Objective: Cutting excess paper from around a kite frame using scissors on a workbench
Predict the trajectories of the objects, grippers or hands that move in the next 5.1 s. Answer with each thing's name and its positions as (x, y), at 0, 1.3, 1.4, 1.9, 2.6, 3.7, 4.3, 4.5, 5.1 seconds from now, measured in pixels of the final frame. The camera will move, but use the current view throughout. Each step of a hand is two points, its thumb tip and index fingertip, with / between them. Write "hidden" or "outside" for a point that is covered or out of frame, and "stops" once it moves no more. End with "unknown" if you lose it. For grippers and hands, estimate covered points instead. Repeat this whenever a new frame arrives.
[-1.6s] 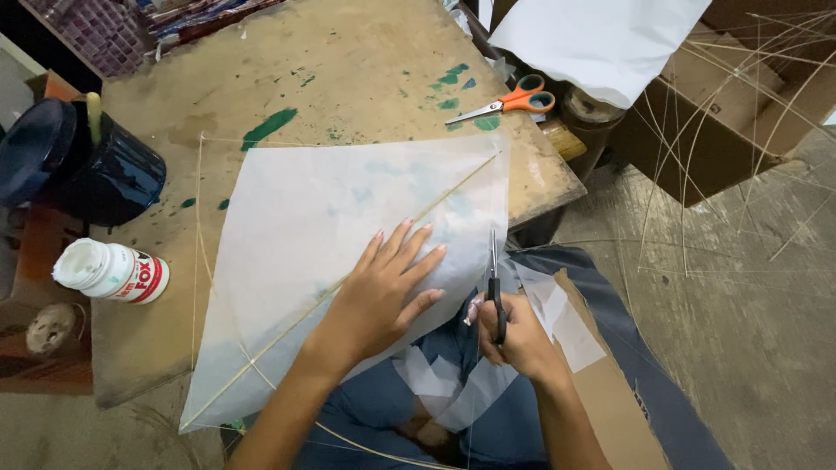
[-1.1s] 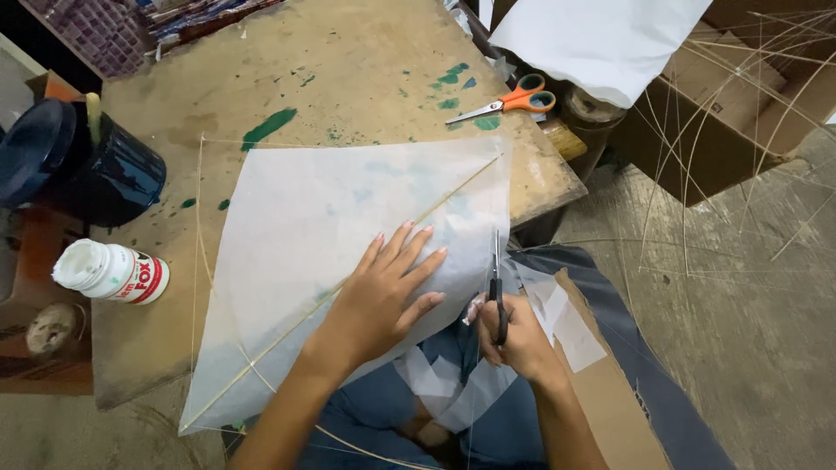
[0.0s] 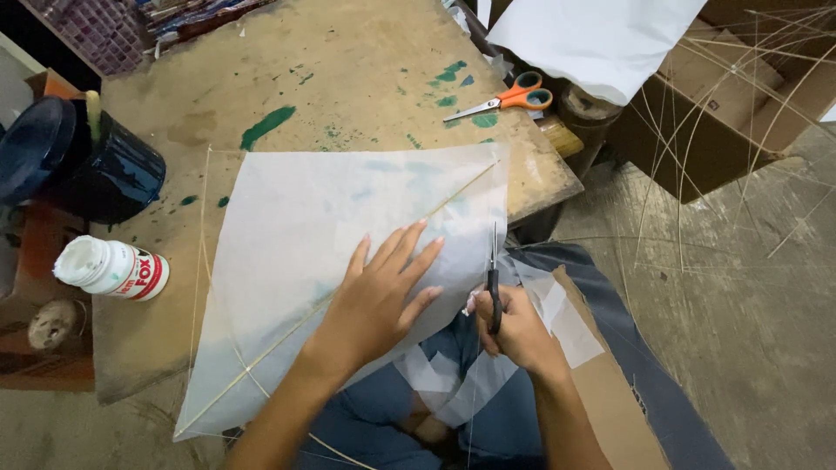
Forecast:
white paper kite with bamboo frame: (334, 264) (332, 271) (333, 270) (332, 277) (333, 279) (331, 288) stops
left hand: (440, 290)/(444, 239) (465, 282)/(469, 234) (465, 281)/(469, 234) (464, 290)/(472, 242) (443, 271)/(448, 230) (442, 287)/(447, 246) (434, 284)/(445, 247) stops

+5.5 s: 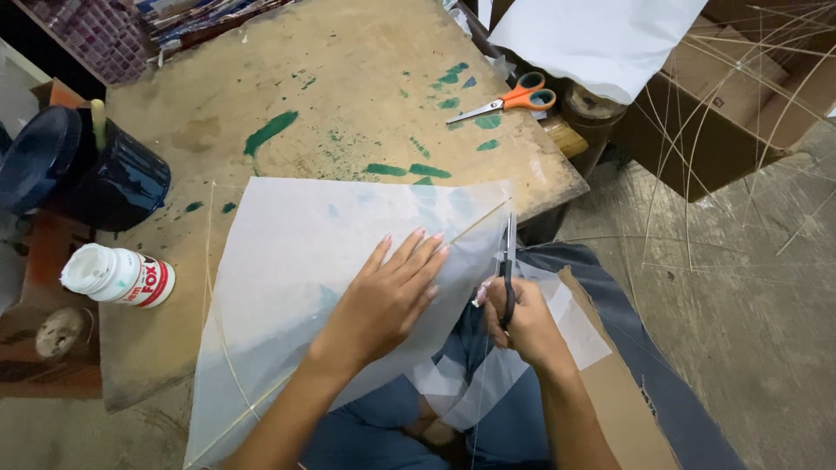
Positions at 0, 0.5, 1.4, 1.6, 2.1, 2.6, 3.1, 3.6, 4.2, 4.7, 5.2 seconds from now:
white paper kite with bamboo frame: (333, 292) (333, 290) (337, 283) (335, 283) (335, 282) (335, 282) (335, 281) (334, 283) (342, 268) (334, 231) (328, 215)
black-handled scissors: (507, 272) (510, 269) (520, 254) (521, 251) (525, 245) (524, 238) (527, 232) (569, 251) (562, 247) (532, 213) (472, 196)
left hand: (439, 289)/(451, 251) (440, 289)/(453, 253) (450, 281)/(462, 241) (450, 281)/(462, 241) (449, 282)/(462, 242) (451, 282)/(462, 242) (450, 282)/(462, 241) (450, 274)/(458, 230) (439, 235)/(446, 198) (429, 211)/(442, 172) (424, 223)/(414, 188)
right hand: (481, 284)/(479, 313) (484, 283)/(482, 308) (497, 269)/(494, 292) (496, 264)/(494, 293) (499, 259)/(502, 294) (498, 252)/(498, 280) (496, 246)/(507, 281) (540, 268)/(526, 277) (542, 261)/(514, 264) (515, 232)/(492, 240) (455, 216)/(439, 228)

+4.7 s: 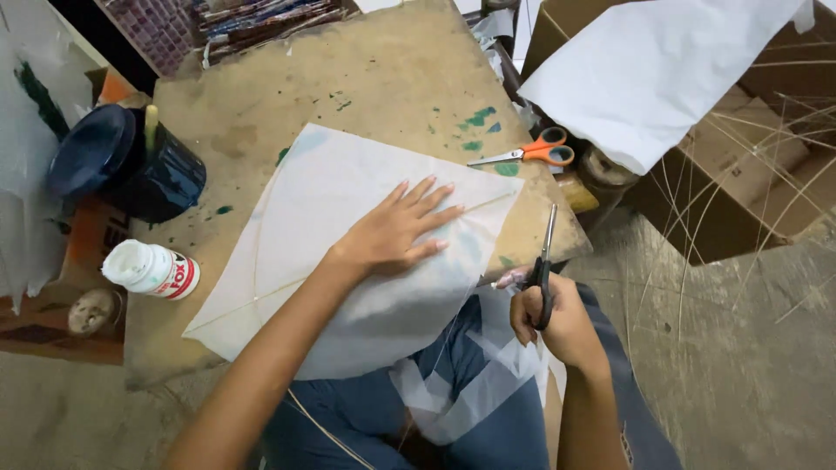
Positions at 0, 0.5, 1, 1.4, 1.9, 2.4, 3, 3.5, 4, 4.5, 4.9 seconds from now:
white paper kite with bamboo frame: (355, 251) (353, 237) (364, 230) (375, 217) (388, 208) (391, 207) (392, 195) (374, 185) (377, 187) (385, 191) (395, 179)
black-handled scissors: (542, 270) (489, 246) (486, 219) (499, 199) (506, 197) (481, 207) (511, 210) (507, 232) (533, 261) (510, 262) (561, 252)
left hand: (446, 245)/(464, 209) (440, 259)/(435, 221) (449, 247)/(453, 207) (462, 250)/(471, 204) (434, 227)/(450, 180) (410, 232)/(393, 193) (400, 224)/(401, 178) (458, 240)/(449, 193) (443, 233)/(436, 196) (466, 246)/(464, 202) (465, 257)/(470, 208)
right hand: (523, 287)/(501, 287) (470, 265)/(453, 267) (468, 238)/(451, 243) (486, 216)/(466, 225) (492, 214)/(466, 219) (465, 224)/(446, 231) (496, 232)/(469, 232) (491, 250)/(471, 253) (514, 282)/(490, 279) (493, 285)/(468, 284) (546, 273)/(512, 267)

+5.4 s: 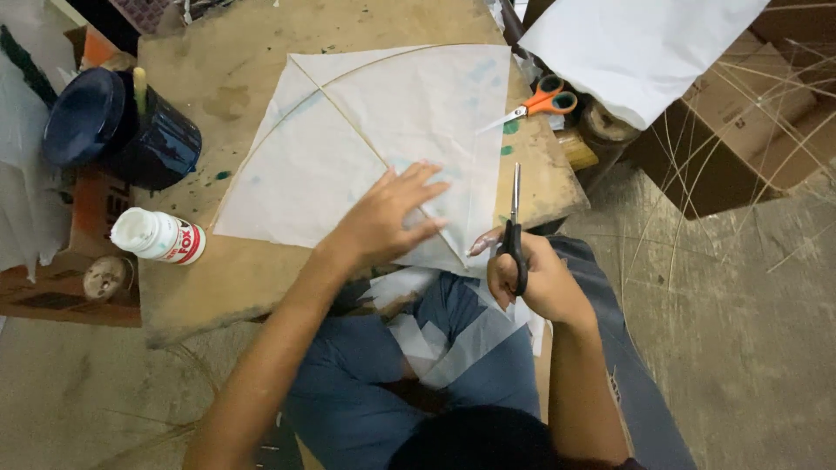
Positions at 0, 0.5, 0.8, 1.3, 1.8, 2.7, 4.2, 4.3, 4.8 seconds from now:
white paper kite with bamboo frame: (376, 150) (370, 157) (366, 160) (362, 158) (360, 161) (366, 173) stops
black-handled scissors: (513, 232) (499, 265) (472, 264) (458, 254) (506, 273) (511, 314) (508, 300) stops
left hand: (448, 226)/(453, 185) (448, 226)/(444, 182) (447, 225)/(436, 179) (448, 227)/(437, 180) (456, 215)/(441, 174) (478, 238)/(474, 200) stops
right hand: (496, 256)/(472, 254) (473, 295)/(461, 283) (447, 288)/(437, 284) (434, 278)/(425, 277) (500, 292)/(469, 286) (504, 332)/(491, 339) (495, 316)/(487, 329) (492, 315)/(486, 331) (486, 316)/(488, 335)

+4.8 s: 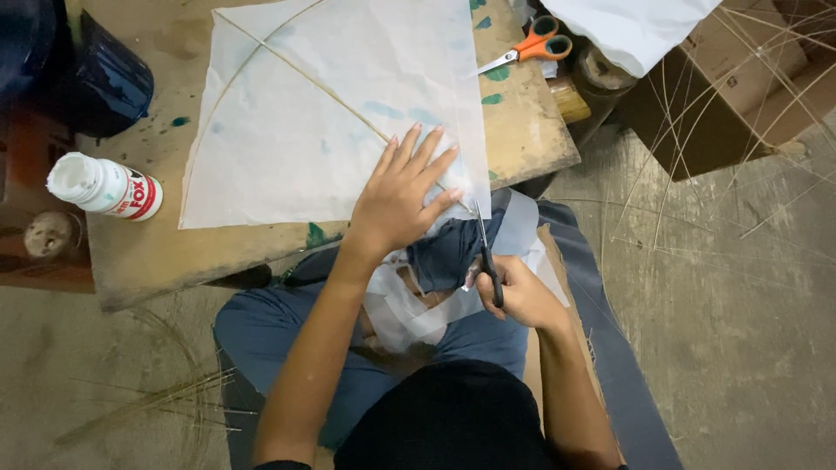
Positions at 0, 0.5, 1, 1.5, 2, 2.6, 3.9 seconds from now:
black-handled scissors: (486, 255) (485, 256) (485, 249) (485, 245) (481, 246) (483, 238) (488, 265)
left hand: (461, 193)/(457, 150) (462, 192)/(459, 149) (461, 194)/(458, 150) (462, 193)/(458, 148) (461, 194)/(457, 149) (460, 195)/(457, 149) (435, 182)/(432, 126)
right hand: (467, 272)/(469, 293) (461, 277)/(474, 297) (472, 266)/(465, 287) (467, 259)/(465, 285) (457, 268)/(468, 290) (465, 251)/(467, 279) (488, 301)/(467, 302)

